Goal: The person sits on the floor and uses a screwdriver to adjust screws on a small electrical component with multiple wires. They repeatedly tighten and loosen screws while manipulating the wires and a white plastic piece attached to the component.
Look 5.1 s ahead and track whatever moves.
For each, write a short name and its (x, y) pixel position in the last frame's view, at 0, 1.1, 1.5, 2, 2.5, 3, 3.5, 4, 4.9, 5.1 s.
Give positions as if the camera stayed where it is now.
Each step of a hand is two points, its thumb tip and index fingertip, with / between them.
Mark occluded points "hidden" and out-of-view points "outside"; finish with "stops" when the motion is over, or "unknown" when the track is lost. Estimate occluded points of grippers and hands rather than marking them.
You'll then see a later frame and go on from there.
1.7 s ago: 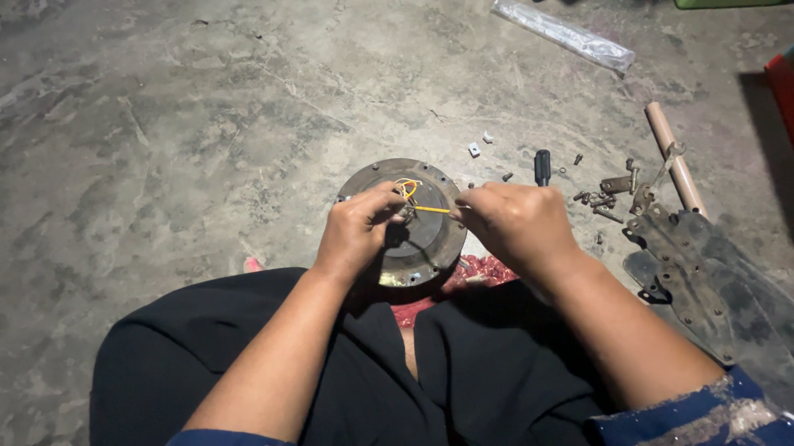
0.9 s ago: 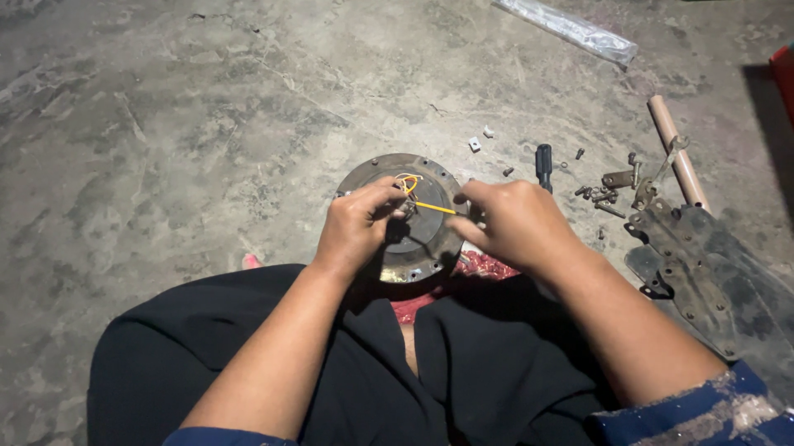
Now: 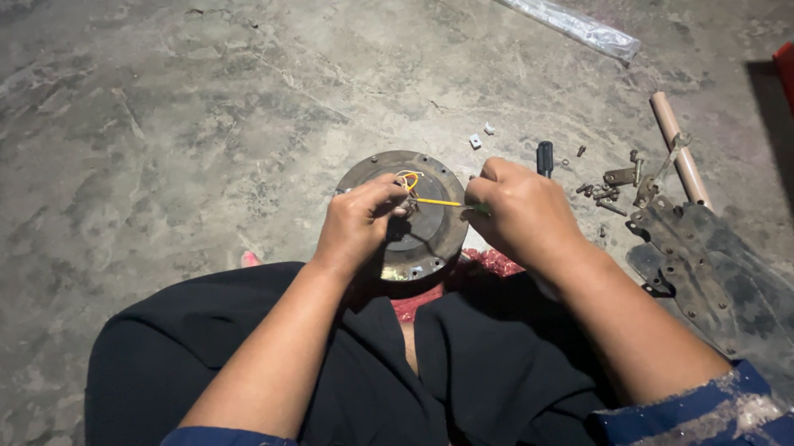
right hand: (466, 214)/(473, 201) (461, 216)/(471, 213) (457, 225)/(462, 211) (483, 216)/(478, 206) (472, 218)/(472, 210) (477, 215)/(473, 207) (477, 214)/(475, 209) (466, 221)/(464, 211) (460, 216)/(468, 224) (461, 227)/(464, 215)

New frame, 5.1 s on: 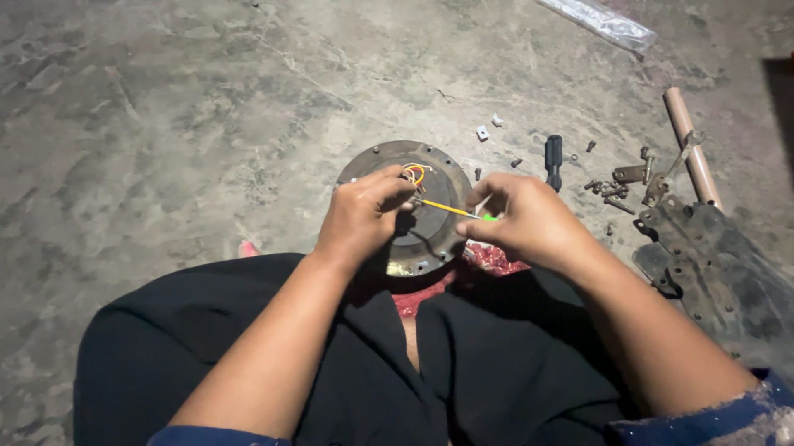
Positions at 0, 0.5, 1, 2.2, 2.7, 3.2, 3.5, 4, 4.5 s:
right hand: (471, 222)/(475, 210) (473, 223)/(470, 214) (485, 221)/(493, 204) (485, 216)/(496, 208) (487, 209)/(479, 199) (466, 227)/(476, 240) (476, 225)/(486, 222) (496, 227)/(500, 210) (485, 225)/(490, 209)

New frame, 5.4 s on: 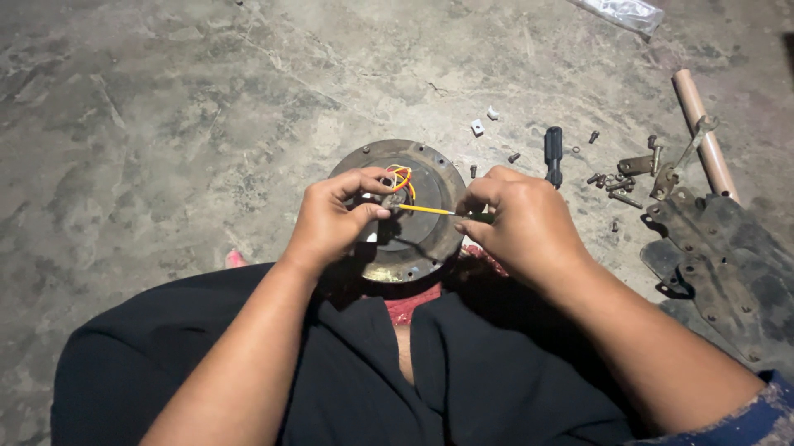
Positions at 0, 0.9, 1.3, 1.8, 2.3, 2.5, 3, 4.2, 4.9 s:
yellow-shaft screwdriver with green handle: (448, 213) (443, 212) (444, 212) (442, 215) (445, 215) (444, 218) (439, 226) (447, 218) (458, 226)
right hand: (461, 225)/(469, 206) (455, 222)/(459, 208) (457, 221)/(458, 208) (454, 223)/(461, 213) (459, 224)/(471, 225) (464, 229)/(473, 233) (464, 241)/(468, 247) (464, 224)/(477, 234) (464, 231)/(465, 229)

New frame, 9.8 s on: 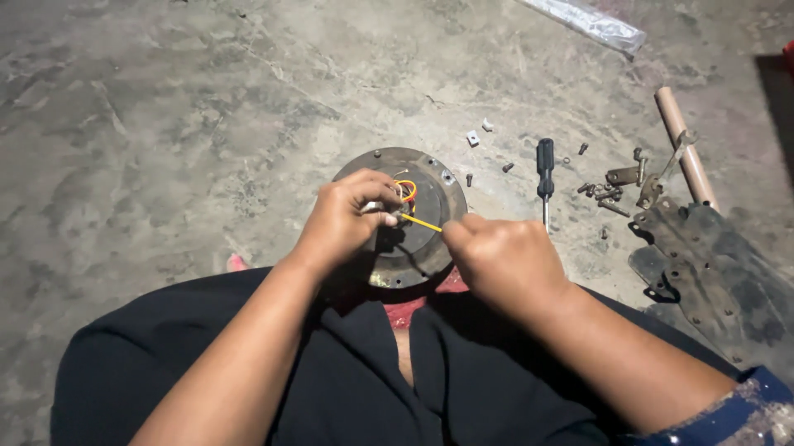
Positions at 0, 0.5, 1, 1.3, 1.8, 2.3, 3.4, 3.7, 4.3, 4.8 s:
yellow-shaft screwdriver with green handle: (442, 230) (470, 213) (455, 218) (451, 219) (450, 213) (450, 215) (452, 216) (446, 233) (446, 216) (452, 228)
right hand: (457, 246)/(461, 243) (479, 222)/(475, 224) (467, 231)/(463, 218) (460, 233)/(459, 220) (476, 222)/(471, 223) (473, 225)/(471, 225) (474, 228)/(479, 226) (448, 247)/(449, 248) (470, 223)/(462, 217) (457, 225)/(450, 235)

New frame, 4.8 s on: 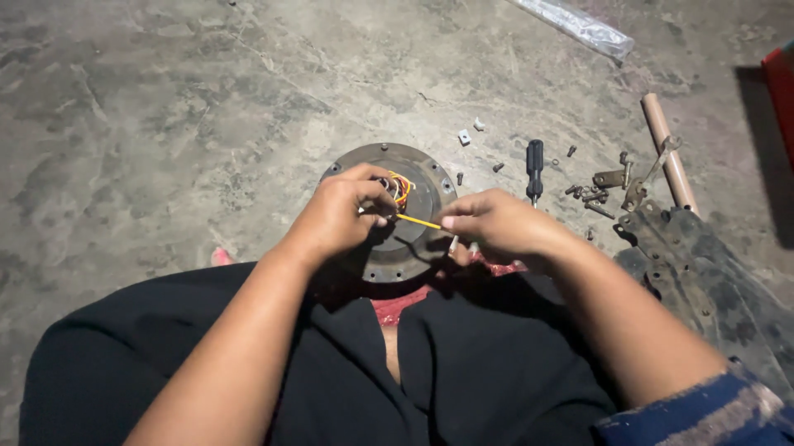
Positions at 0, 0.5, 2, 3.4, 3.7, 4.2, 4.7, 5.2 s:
yellow-shaft screwdriver with green handle: (440, 227) (470, 177) (415, 182) (409, 175) (413, 167) (412, 168) (420, 158) (416, 136)
white capacitor with terminal block and coloured wires: (383, 201) (377, 199) (373, 204) (365, 194) (365, 195) (366, 192) stops
left hand: (381, 223)/(392, 205) (361, 210)/(347, 198) (365, 199)/(372, 225) (399, 215)/(408, 218) (399, 216)/(405, 220) (406, 208)/(420, 213) (406, 210)/(415, 214) (413, 208)/(421, 214)
right hand: (446, 225)/(439, 234) (466, 200)/(467, 206) (409, 200)/(418, 208) (410, 201)/(410, 204) (415, 195)/(421, 204) (416, 193)/(417, 198) (420, 184)/(417, 185) (414, 170)/(416, 171)

